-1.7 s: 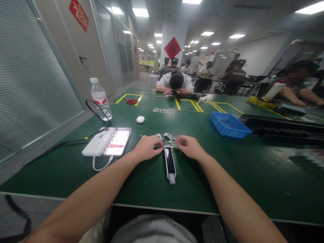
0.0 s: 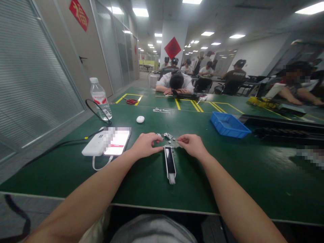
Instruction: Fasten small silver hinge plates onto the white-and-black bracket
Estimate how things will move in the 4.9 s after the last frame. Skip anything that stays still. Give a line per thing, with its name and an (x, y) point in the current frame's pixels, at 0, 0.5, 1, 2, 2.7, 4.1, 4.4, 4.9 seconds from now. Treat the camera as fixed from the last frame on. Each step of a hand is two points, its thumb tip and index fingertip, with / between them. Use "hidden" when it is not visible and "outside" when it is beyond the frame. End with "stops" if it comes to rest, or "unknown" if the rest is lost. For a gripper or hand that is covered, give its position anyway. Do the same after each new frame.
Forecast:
silver hinge plate: (159, 136) (159, 136) (153, 140) (153, 137) (156, 140) (162, 139) stops
silver hinge plate: (168, 136) (168, 136) (168, 136) (168, 136) (172, 132) stops
left hand: (161, 148)/(162, 143) (151, 137)/(157, 134) (155, 143)/(155, 140) (154, 138)/(154, 137) (157, 141)/(159, 138) (157, 145)/(164, 139) (156, 147)/(163, 142) (162, 148)/(164, 147)
right hand: (179, 143)/(177, 142) (180, 144)/(177, 141) (181, 142)/(177, 141) (181, 140)/(175, 139) (180, 138)/(171, 132) (177, 146)/(175, 139) (176, 148)/(174, 140) (176, 148)/(173, 143)

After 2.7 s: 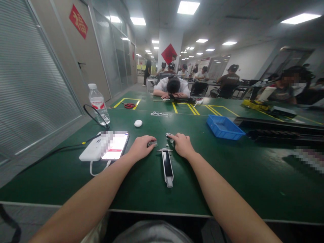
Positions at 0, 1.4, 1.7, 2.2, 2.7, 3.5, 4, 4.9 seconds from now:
silver hinge plate: (153, 144) (159, 143) stops
left hand: (154, 145)/(157, 142) (155, 149)/(161, 143) (153, 151)/(160, 145) (159, 152)/(161, 151) stops
right hand: (177, 142)/(169, 136) (174, 150)/(172, 143) (174, 151)/(171, 144) (173, 152)/(170, 147) (170, 154)/(168, 149) (168, 154)/(165, 150) (176, 149)/(170, 137) (176, 144)/(173, 136)

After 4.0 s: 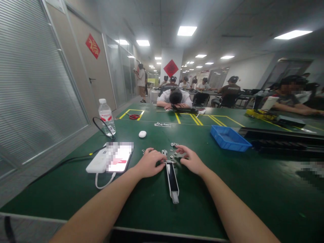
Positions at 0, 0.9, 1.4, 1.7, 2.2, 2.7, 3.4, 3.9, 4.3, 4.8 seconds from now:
right hand: (182, 161)/(175, 148) (181, 155)/(178, 147) (184, 157)/(179, 155) (184, 156)/(179, 156) (181, 157)/(175, 155) (175, 156)/(170, 157) (170, 159)/(168, 156) stops

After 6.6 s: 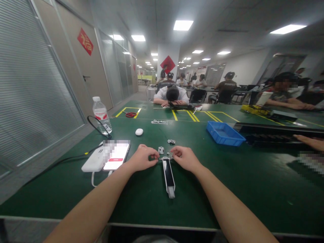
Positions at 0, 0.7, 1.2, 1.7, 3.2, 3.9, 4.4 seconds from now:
left hand: (156, 162)/(158, 160) (157, 161)/(159, 159) (158, 161)/(161, 160) (159, 161)/(161, 160) (159, 163)/(163, 152) (159, 163)/(164, 155) (159, 163)/(164, 156)
right hand: (175, 156)/(171, 153) (174, 158)/(168, 155) (174, 160)/(168, 155) (174, 160)/(168, 155) (177, 154)/(172, 147) stops

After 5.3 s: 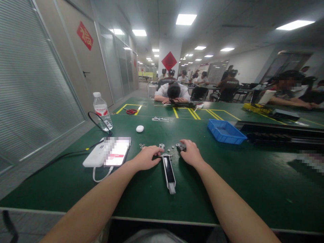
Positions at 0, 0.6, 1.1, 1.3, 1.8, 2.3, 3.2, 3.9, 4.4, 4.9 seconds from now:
silver hinge plate: (180, 146) (181, 149) (182, 150) (182, 151) (179, 152) (177, 155) stops
left hand: (159, 159)/(165, 154) (160, 159)/(165, 155) (159, 159)/(164, 155) (158, 158)/(164, 155) (162, 156)/(165, 155) (166, 160)/(165, 157) stops
right hand: (184, 152)/(180, 142) (182, 152)/(177, 147) (181, 152)/(180, 149) (180, 152)/(180, 150) (178, 154)/(177, 151) (175, 159)/(172, 155) (173, 159)/(170, 154) (172, 157)/(171, 154) (172, 157)/(170, 155) (177, 160)/(172, 151)

